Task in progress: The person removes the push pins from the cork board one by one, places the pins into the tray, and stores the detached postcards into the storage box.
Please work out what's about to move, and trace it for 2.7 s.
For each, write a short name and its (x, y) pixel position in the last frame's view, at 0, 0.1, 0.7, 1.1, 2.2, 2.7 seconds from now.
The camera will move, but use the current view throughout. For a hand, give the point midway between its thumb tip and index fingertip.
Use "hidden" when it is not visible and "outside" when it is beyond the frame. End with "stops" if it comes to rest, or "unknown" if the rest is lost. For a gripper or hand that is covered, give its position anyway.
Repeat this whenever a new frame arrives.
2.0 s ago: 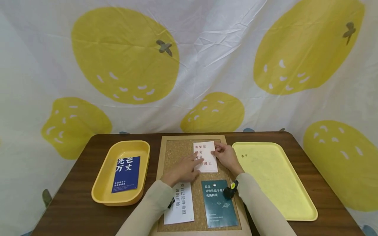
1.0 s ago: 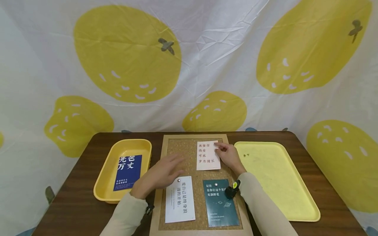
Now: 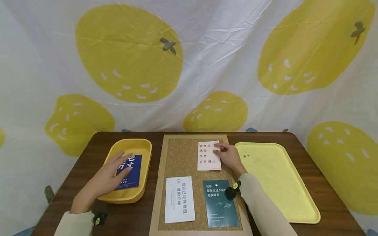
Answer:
left hand: (137, 159) (130, 160) (117, 166) stops

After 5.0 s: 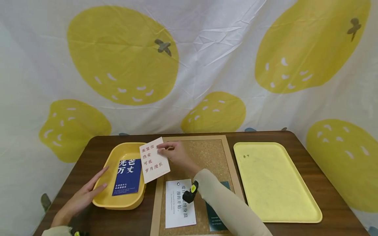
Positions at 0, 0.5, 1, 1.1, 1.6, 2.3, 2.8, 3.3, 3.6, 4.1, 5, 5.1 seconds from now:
pale pink postcard with red text: hidden (141, 166) (131, 170) (131, 171) (129, 171) (128, 172) (124, 175) (123, 176) (123, 176) (122, 177) (122, 181) (122, 181)

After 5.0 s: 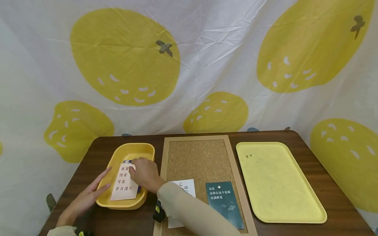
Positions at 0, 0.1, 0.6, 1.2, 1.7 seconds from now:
right hand: (136, 163) (136, 163) (141, 160) (157, 159) (167, 160)

